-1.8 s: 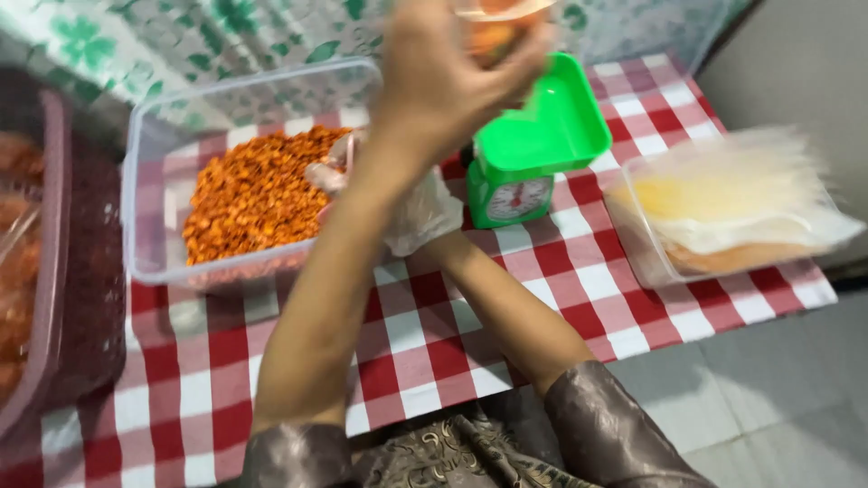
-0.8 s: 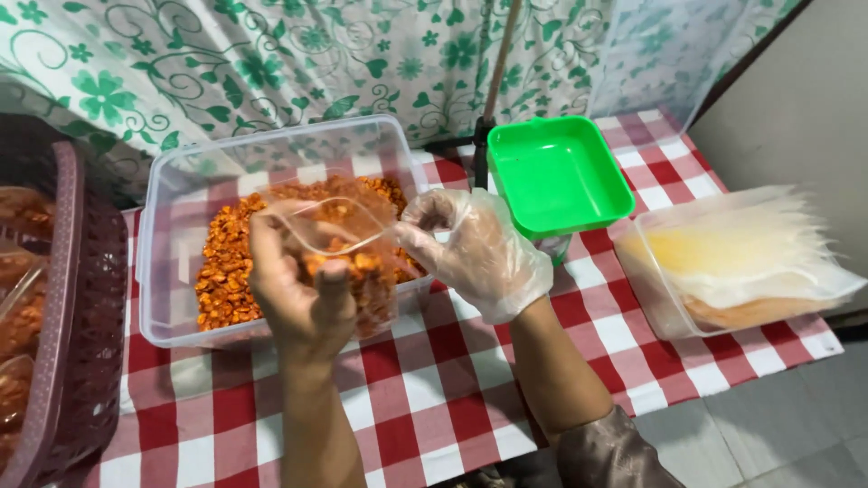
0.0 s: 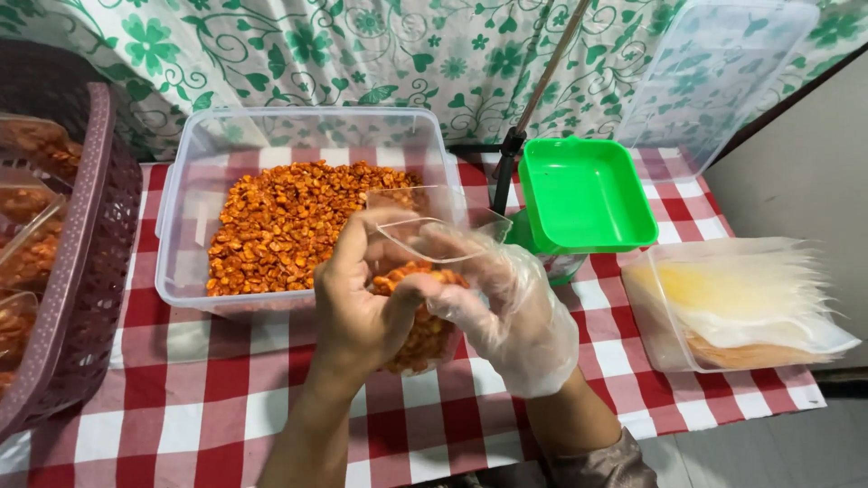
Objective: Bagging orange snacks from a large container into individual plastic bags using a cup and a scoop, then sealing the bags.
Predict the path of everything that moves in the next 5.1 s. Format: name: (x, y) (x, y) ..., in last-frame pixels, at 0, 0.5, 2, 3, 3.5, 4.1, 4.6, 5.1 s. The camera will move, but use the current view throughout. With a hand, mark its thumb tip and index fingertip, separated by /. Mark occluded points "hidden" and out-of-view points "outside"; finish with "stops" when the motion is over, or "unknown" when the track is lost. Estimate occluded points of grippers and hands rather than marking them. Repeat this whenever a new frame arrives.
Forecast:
clear zip bag of orange snacks: (420, 296) (438, 286) (424, 293) (430, 296) (432, 298) (434, 297) (419, 285) (429, 283)
left hand: (442, 298)/(410, 217) (447, 248)/(420, 212) (434, 274)/(427, 266) (438, 276)/(426, 271) (438, 274)/(430, 272) (427, 272)/(430, 256) (407, 263)/(407, 252) (404, 257)/(409, 245)
right hand: (421, 294)/(413, 235) (454, 240)/(440, 223) (445, 264)/(448, 269) (444, 248)/(445, 254) (451, 252)/(447, 253) (465, 253)/(464, 248) (464, 250)/(463, 256) (473, 244)/(471, 259)

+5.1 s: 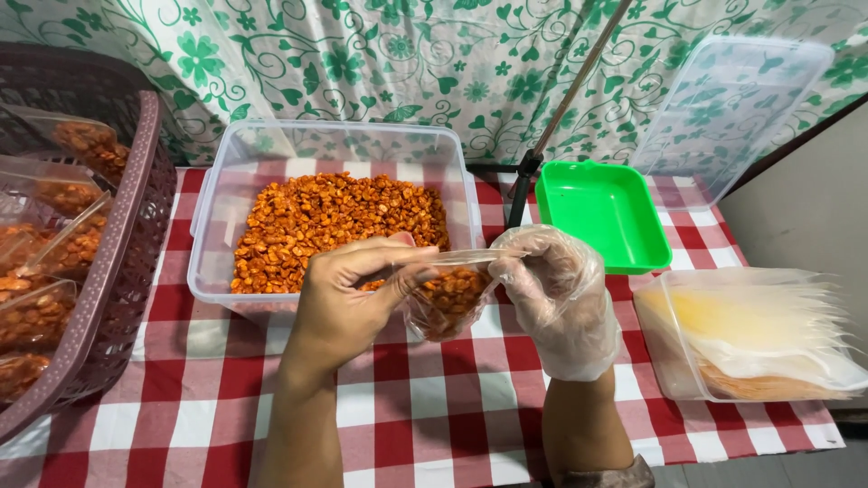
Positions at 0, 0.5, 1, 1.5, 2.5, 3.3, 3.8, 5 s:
left hand: (428, 266)/(433, 256) (419, 273)/(418, 258) (418, 275)/(411, 267) (421, 279)/(415, 277) (412, 281)/(413, 271) (426, 284)/(432, 272) (430, 291)/(433, 280) (430, 290)/(433, 282)
right hand: (494, 258)/(491, 272) (509, 250)/(503, 262) (503, 250)/(500, 263) (501, 252)/(495, 261) (486, 261)/(484, 278) (486, 262)/(484, 274) (478, 264)/(478, 267) (474, 264)/(473, 276)

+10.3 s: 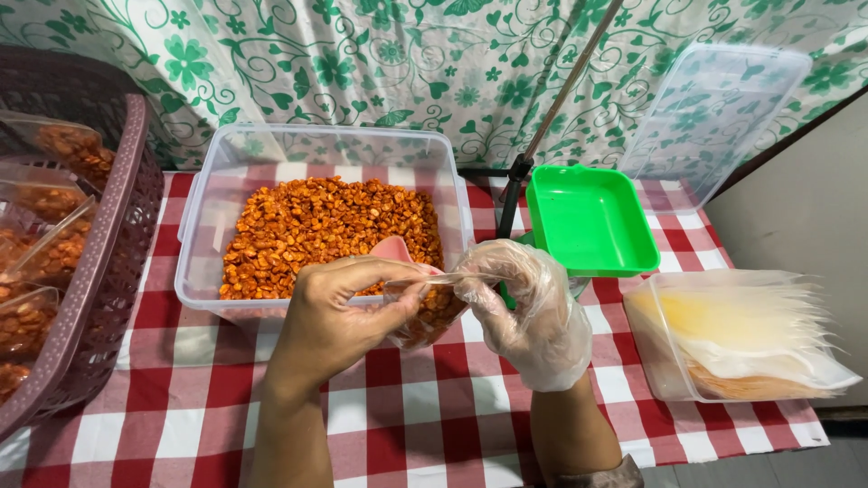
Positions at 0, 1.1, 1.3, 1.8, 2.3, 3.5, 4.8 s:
clear zip bag of orange snacks: (433, 308) (431, 309) (431, 309) (428, 310) (429, 310) (428, 310) (402, 297)
left hand: (420, 289)/(430, 282) (420, 292)/(429, 280) (421, 291)/(429, 281) (419, 294)/(422, 286) (417, 294)/(423, 284) (423, 291)/(419, 285) (387, 269)/(380, 267)

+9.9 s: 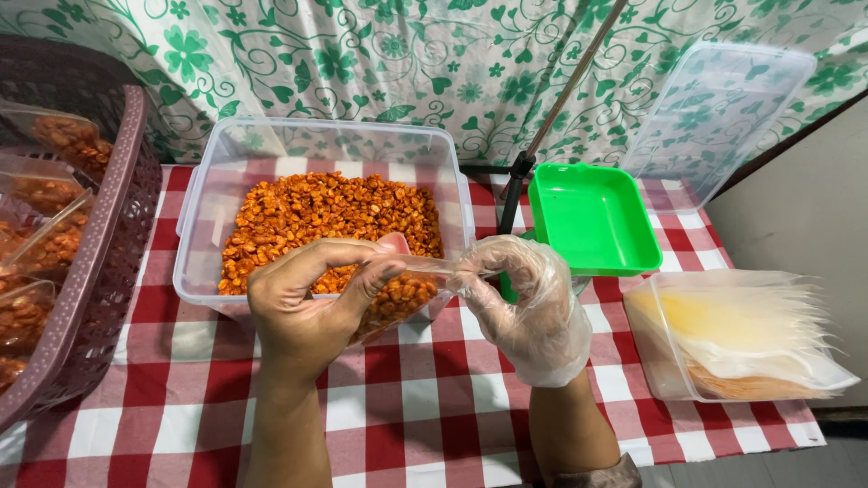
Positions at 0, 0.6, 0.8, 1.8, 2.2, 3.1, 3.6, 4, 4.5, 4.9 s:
clear zip bag of orange snacks: (403, 291) (402, 292) (402, 292) (402, 293) (402, 293) (402, 293) (402, 293) (394, 290) (434, 297) (405, 318)
left hand: (396, 261)/(382, 262) (396, 261)/(382, 261) (397, 262)/(383, 262) (396, 262)/(382, 261) (396, 261)/(382, 260) (395, 261)/(383, 262) (396, 262)/(383, 262) (387, 253)/(381, 262) (411, 285)/(402, 278) (399, 283)/(402, 280)
right hand: (451, 266)/(457, 269) (447, 268)/(456, 270) (448, 268)/(458, 271) (449, 269)/(458, 271) (451, 268)/(458, 269) (455, 268)/(459, 268) (450, 268)/(457, 270) (444, 273)/(453, 275) (481, 255)/(480, 272) (458, 275)/(471, 272)

